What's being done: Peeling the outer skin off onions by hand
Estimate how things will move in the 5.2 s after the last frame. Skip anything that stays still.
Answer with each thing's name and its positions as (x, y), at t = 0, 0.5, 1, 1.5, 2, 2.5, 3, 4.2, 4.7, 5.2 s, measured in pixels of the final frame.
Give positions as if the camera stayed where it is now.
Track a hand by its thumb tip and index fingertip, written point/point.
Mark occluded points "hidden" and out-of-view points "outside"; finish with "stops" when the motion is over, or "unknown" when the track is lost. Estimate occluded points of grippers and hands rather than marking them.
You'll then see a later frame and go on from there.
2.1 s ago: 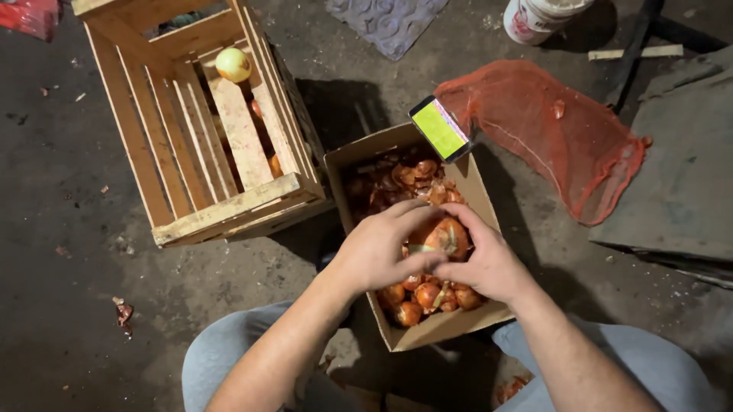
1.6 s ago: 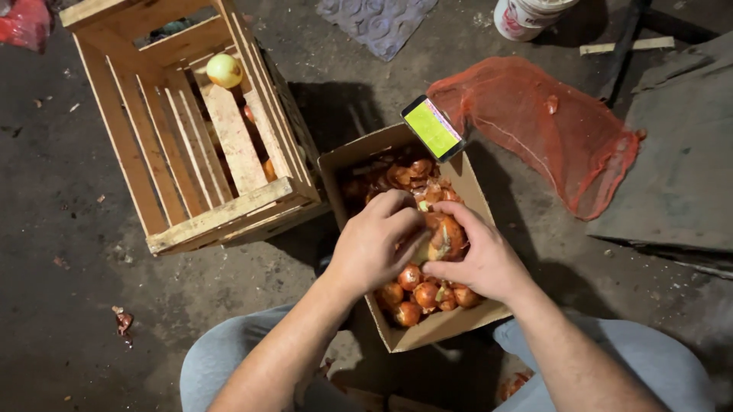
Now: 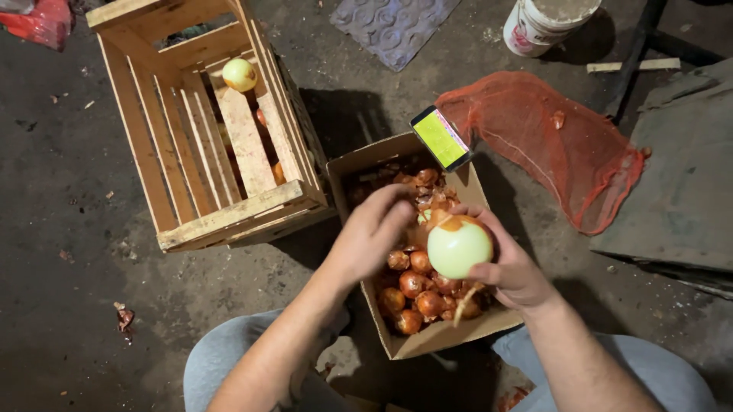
partly peeled onion with long dry stem: (460, 247) (456, 259) (465, 235) (465, 234) (464, 237) (464, 224) (453, 225) (454, 235) (451, 243) (448, 265)
left hand: (405, 208)/(413, 193) (410, 204)/(407, 214) (439, 242)/(431, 220) (437, 240)/(449, 217) (437, 242)/(437, 236) (390, 267)/(393, 259) (440, 247)/(435, 228) (438, 245)/(439, 228) (432, 248)/(431, 231) (383, 212)/(372, 207)
right hand: (470, 282)/(455, 213) (463, 281)/(440, 220) (491, 203)/(458, 217) (491, 195)/(463, 222) (482, 209)/(452, 223) (498, 200)/(460, 216) (475, 219)/(454, 204) (485, 215)/(441, 244) (473, 236)/(441, 229) (463, 287)/(435, 225)

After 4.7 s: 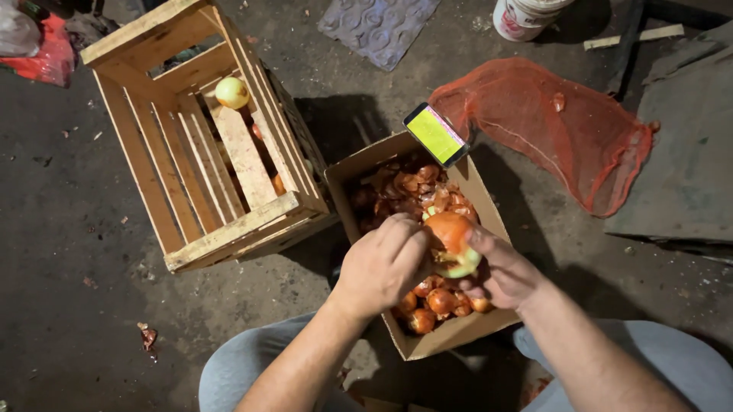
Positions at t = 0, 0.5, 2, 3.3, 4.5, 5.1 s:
partly peeled onion with long dry stem: (451, 244) (450, 266) (459, 237) (457, 236) (457, 228) (446, 227)
left hand: (429, 251)/(427, 233) (382, 218)/(370, 213) (442, 260)/(436, 242) (419, 242)/(431, 196) (444, 256)/(429, 211) (428, 252)/(422, 204)
right hand: (475, 235)/(444, 229) (464, 288)/(436, 226) (494, 228)/(455, 220) (494, 219)/(460, 231) (484, 220)/(454, 219) (464, 229)/(459, 194)

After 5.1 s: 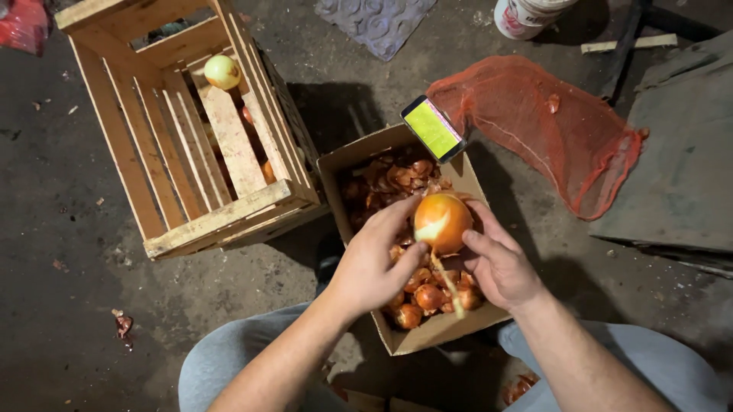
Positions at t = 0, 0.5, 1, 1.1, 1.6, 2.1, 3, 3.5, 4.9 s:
partly peeled onion with long dry stem: (442, 223) (436, 240) (436, 249) (435, 249) (421, 257) (405, 258) (366, 297) (382, 269) (230, 205)
left hand: (423, 248)/(418, 198) (437, 262)/(429, 207) (419, 232)/(422, 228) (415, 228)/(419, 226) (374, 257)/(403, 193) (435, 293)/(426, 217) (355, 215)/(372, 239) (373, 242)/(346, 244) (421, 297)/(413, 253)
right hand: (461, 226)/(457, 188) (427, 289)/(434, 209) (429, 285)/(425, 216) (428, 284)/(426, 217) (426, 247)/(418, 229) (443, 231)/(408, 228) (382, 330)/(363, 258) (415, 238)/(395, 243) (426, 165)/(458, 129)

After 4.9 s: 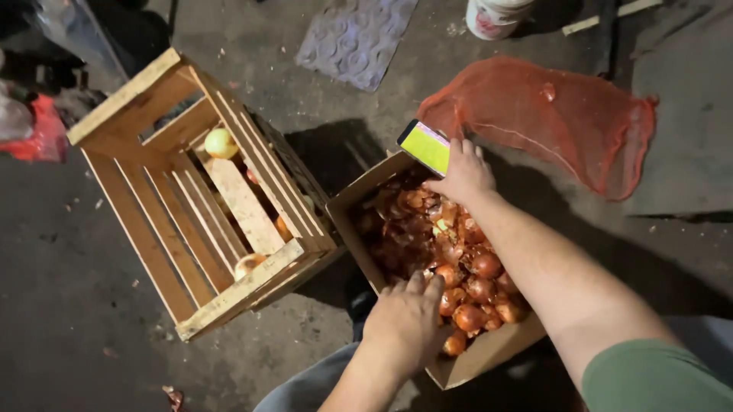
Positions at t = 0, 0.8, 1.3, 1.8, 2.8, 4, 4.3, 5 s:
medium orange-brown onion: hidden hidden hidden hidden (443, 273) (468, 259) (465, 271) (470, 280)
left hand: (445, 326)/(430, 282) (429, 339)/(425, 287) (419, 317)/(415, 282) (420, 295)/(416, 264) (467, 310)/(441, 239) (452, 269)/(453, 248) (415, 251)/(421, 245) (396, 292)/(382, 273)
right hand: (431, 187)/(456, 146) (463, 164)/(447, 130) (495, 141)/(520, 116) (450, 281)/(446, 264) (454, 261)/(444, 248) (475, 245)/(465, 229) (479, 301)/(463, 235) (465, 314)/(449, 258)

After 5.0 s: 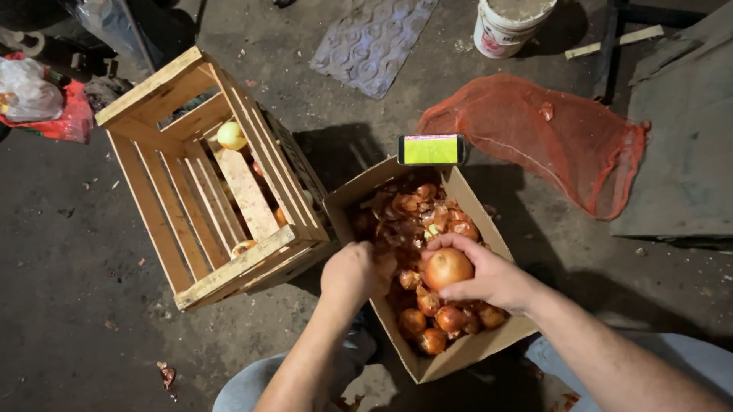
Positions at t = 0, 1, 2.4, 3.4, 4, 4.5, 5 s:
medium orange-brown onion: (448, 270) (408, 254) hidden (190, 215) hidden hidden hidden
large copper-brown onion: hidden hidden hidden (451, 270) (451, 270) (450, 293) (448, 292)
left hand: (380, 282)/(369, 263) (406, 258)/(409, 238) (439, 317)/(440, 309) (172, 209)/(161, 208) (337, 233)/(343, 242) (451, 293)/(465, 267) (453, 291)/(459, 280)
right hand: (440, 301)/(430, 250) (435, 277)/(433, 251) (436, 275)/(431, 269) (376, 353)/(383, 342) outside (337, 395)/(340, 392) (366, 370)/(371, 363)

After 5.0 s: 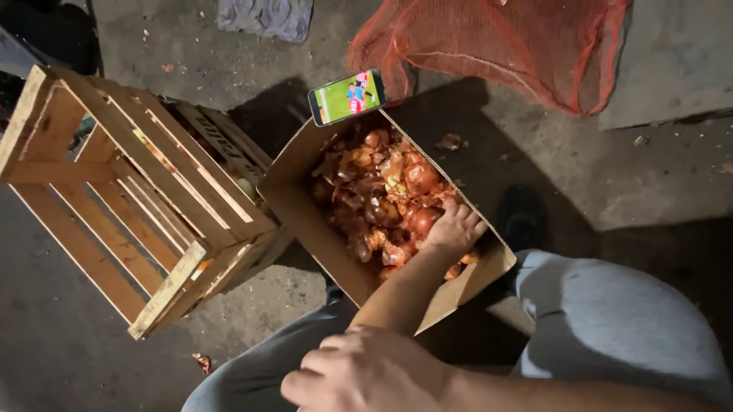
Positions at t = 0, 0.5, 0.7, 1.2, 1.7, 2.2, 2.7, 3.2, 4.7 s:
large copper-brown onion: (466, 232) (447, 234) (437, 235) (399, 239) (401, 244) (386, 234) (397, 237) (405, 235) (411, 227)
left hand: (471, 231)/(476, 217) (450, 266)/(446, 246) (373, 243)/(380, 249) (371, 250)/(376, 234) (383, 275)/(367, 228) (366, 268)/(337, 211) (355, 259)/(344, 220) (341, 247)/(337, 224) (350, 243)/(343, 237)
right hand: (309, 405)/(315, 394) (328, 325)/(330, 330) (338, 298)/(334, 250) (368, 244)/(371, 213) (408, 208)/(397, 206) (397, 263)/(393, 199) (396, 270)/(391, 205) (422, 242)/(399, 200) (407, 246)/(410, 189)

